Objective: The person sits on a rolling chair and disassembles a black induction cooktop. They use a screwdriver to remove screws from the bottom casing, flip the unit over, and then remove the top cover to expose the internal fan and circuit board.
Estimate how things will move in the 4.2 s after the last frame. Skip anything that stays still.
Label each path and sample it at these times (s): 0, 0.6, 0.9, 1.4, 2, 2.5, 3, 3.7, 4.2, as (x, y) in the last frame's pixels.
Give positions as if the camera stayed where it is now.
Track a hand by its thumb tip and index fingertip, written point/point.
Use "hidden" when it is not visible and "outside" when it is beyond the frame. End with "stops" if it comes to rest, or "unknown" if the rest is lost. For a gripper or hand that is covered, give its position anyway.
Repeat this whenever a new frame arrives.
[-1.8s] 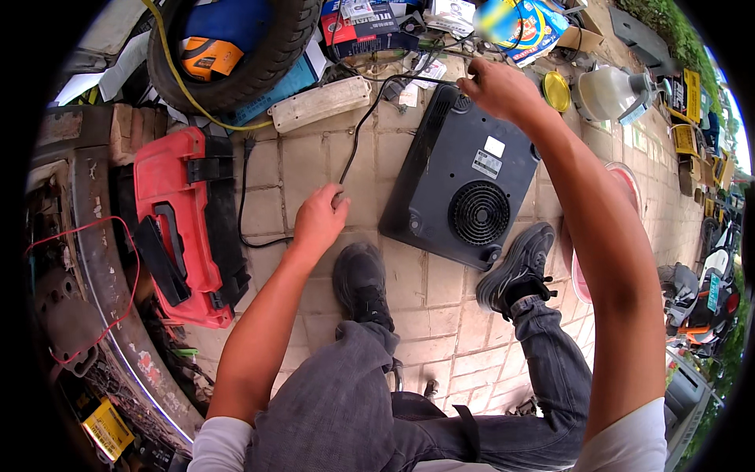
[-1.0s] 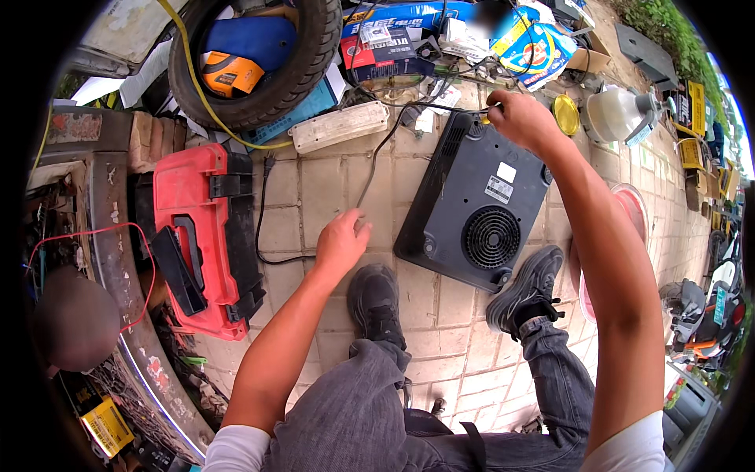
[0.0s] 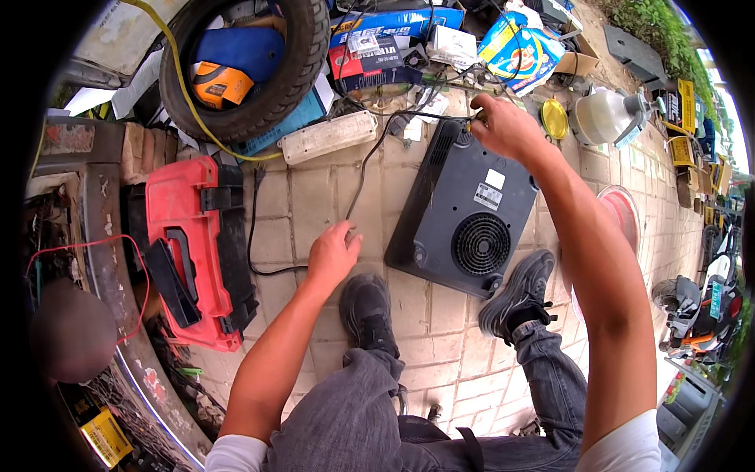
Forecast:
yellow and black screwdriver: (472, 120) (473, 121) (479, 123) (491, 151) (541, 195) (560, 181) hidden hidden hidden
left hand: (360, 237)/(353, 228) (358, 238)/(350, 227) (358, 238)/(351, 228) (380, 212)/(381, 207) (326, 228)/(325, 222) (322, 228)/(320, 220) (327, 229)/(324, 221) (384, 253)/(382, 240) (424, 338)/(426, 321)
right hand: (472, 117)/(483, 115) (477, 118)/(481, 110) (486, 126)/(486, 115) (514, 162)/(511, 143) (550, 206)/(556, 196) (563, 179)/(570, 178) (551, 178)/(550, 172) (535, 174)/(532, 170) (539, 167)/(537, 163)

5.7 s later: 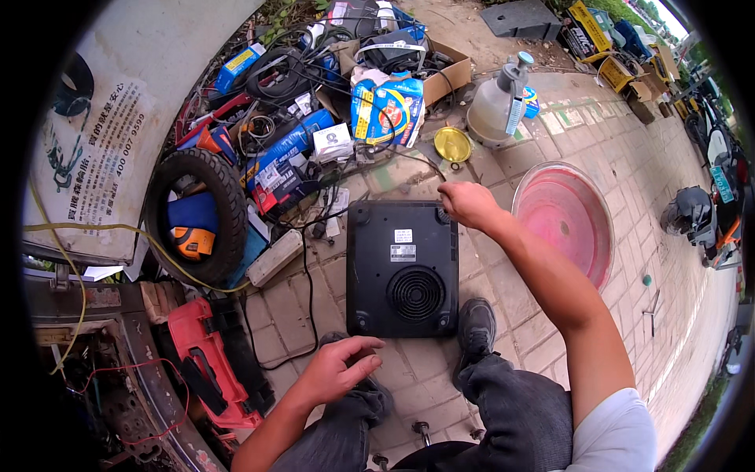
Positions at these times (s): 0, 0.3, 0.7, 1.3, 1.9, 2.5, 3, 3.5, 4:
yellow and black screwdriver: hidden hidden (447, 207) (446, 207) (450, 204) (463, 204) (388, 310) (371, 310) (287, 323)
left hand: (380, 362)/(381, 347) (379, 368)/(380, 353) (378, 372)/(378, 357) (390, 374)/(392, 359) (395, 376)/(396, 361) (385, 339)/(384, 322) (368, 338)/(372, 334) (323, 339)/(312, 319) (291, 332)/(286, 331)
right hand: (451, 208)/(445, 200) (447, 205)/(442, 200) (451, 201)/(447, 195) (451, 202)/(446, 198) (456, 200)/(449, 191) (481, 203)/(470, 185) (414, 295)/(407, 285) (395, 303)/(393, 293) (448, 280)/(448, 270)

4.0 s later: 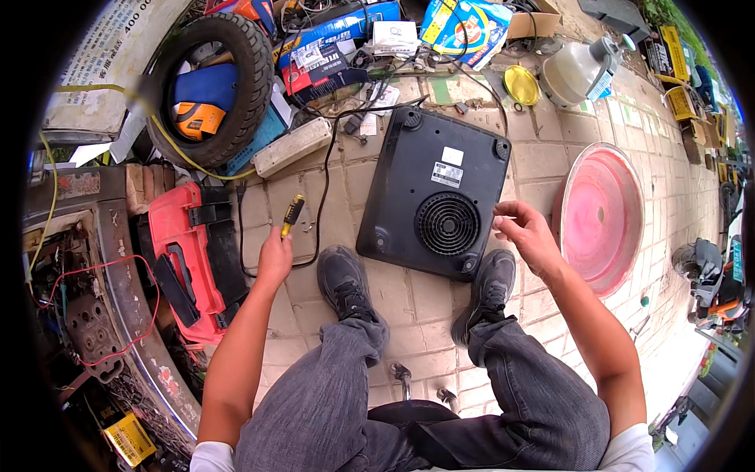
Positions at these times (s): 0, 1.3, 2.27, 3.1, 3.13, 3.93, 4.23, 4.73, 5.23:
black induction cooktop: (435, 192) (435, 192) (435, 192) (435, 192) (435, 192) (438, 192) (440, 193) (435, 193) (428, 173)
left hand: (290, 236)/(284, 234) (373, 253)/(374, 238) (392, 253)/(356, 221) (386, 254)/(361, 227) (387, 254)/(362, 226) (381, 251)/(362, 231) (376, 247)/(362, 230) (367, 246)/(357, 221) (339, 227)/(349, 218)
right hand: (493, 221)/(492, 210) (461, 276)/(470, 263) (462, 277)/(470, 262) (478, 240)/(486, 234) (477, 238)/(484, 233) (481, 227)/(469, 235) (486, 232)/(476, 230) (474, 243)/(470, 229) (481, 219)/(473, 208)

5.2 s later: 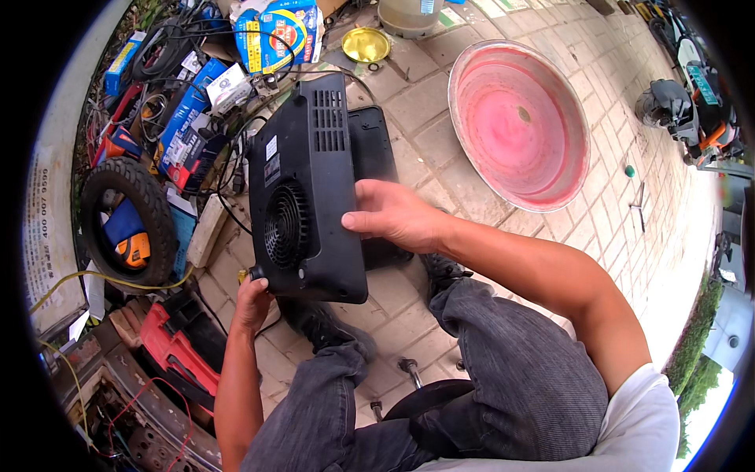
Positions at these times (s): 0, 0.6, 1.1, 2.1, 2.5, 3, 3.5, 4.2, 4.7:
black induction cooktop: (304, 191) (227, 201) (214, 225) (314, 231) (326, 217) (327, 211) stops
left hand: (265, 280)/(275, 264) (220, 274)/(234, 257) (186, 256)/(188, 233) (270, 293)/(280, 270) (295, 273)/(297, 254) (293, 261)/(295, 248) (268, 327)/(268, 317) (282, 360)/(286, 361) (259, 296)/(246, 292)
right hand: (343, 217)/(338, 207) (199, 253)/(207, 242) (182, 285)/(189, 262) (400, 184)/(388, 197) (391, 186)/(384, 185) (392, 190)/(385, 187) (481, 224)/(483, 229) (469, 381)/(465, 375) (443, 399)/(431, 388)

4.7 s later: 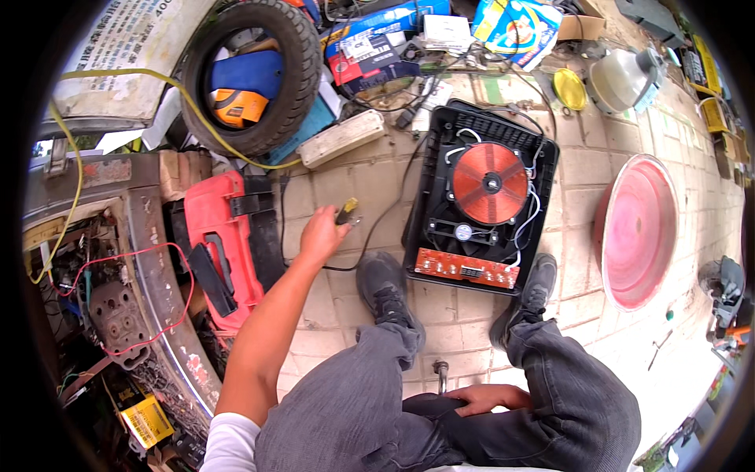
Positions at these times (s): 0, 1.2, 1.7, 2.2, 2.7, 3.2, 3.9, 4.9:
yellow and black screwdriver: (344, 214) (475, 128) (472, 161) (530, 174) (603, 264) (694, 337) (709, 328) (591, 216)
left hand: (346, 229)/(334, 217) (456, 146)/(464, 129) (444, 175)/(459, 157) (494, 182)/(502, 167) (422, 227)/(418, 227) (424, 205)/(419, 204) (413, 197)/(407, 197) (415, 195)/(414, 194)
right hand: (455, 416)/(442, 399) (589, 320)/(585, 312) (559, 266)/(555, 260) (551, 170)/(537, 169) (597, 272)/(600, 253) (605, 352)/(613, 341) (629, 330)/(643, 321) (597, 188)/(595, 200)

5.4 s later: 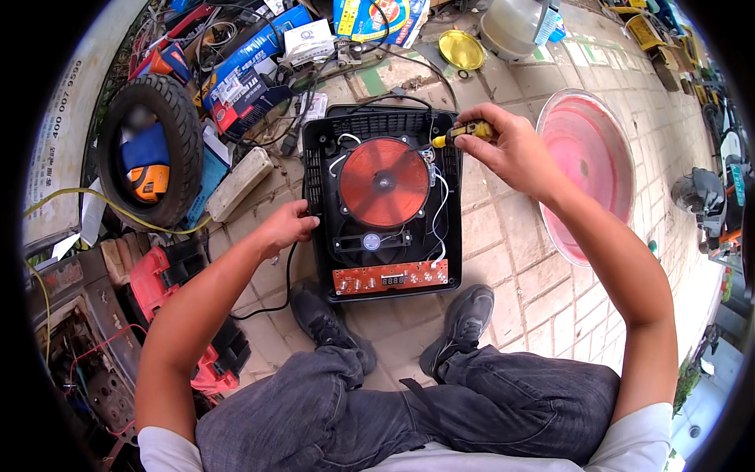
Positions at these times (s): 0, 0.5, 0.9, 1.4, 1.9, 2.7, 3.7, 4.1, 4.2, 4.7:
yellow and black screwdriver: (448, 138) (436, 125) (433, 127) (428, 122) (415, 126) (405, 121) (416, 109) (409, 109) (410, 105) (414, 125)
left hand: (319, 220)/(319, 219) (314, 226)/(314, 226) (317, 224)/(317, 225) (319, 225)/(319, 225) (319, 224)/(322, 222) (359, 146)/(354, 138) (405, 141)/(404, 135) stops
right hand: (462, 141)/(466, 125) (439, 130)/(444, 114) (437, 135)/(442, 117) (426, 122)/(441, 109) (406, 123)/(415, 110) (409, 124)/(410, 111) (409, 126)/(425, 113) (422, 120)/(428, 111) (423, 121)/(428, 112) (416, 121)/(426, 104)

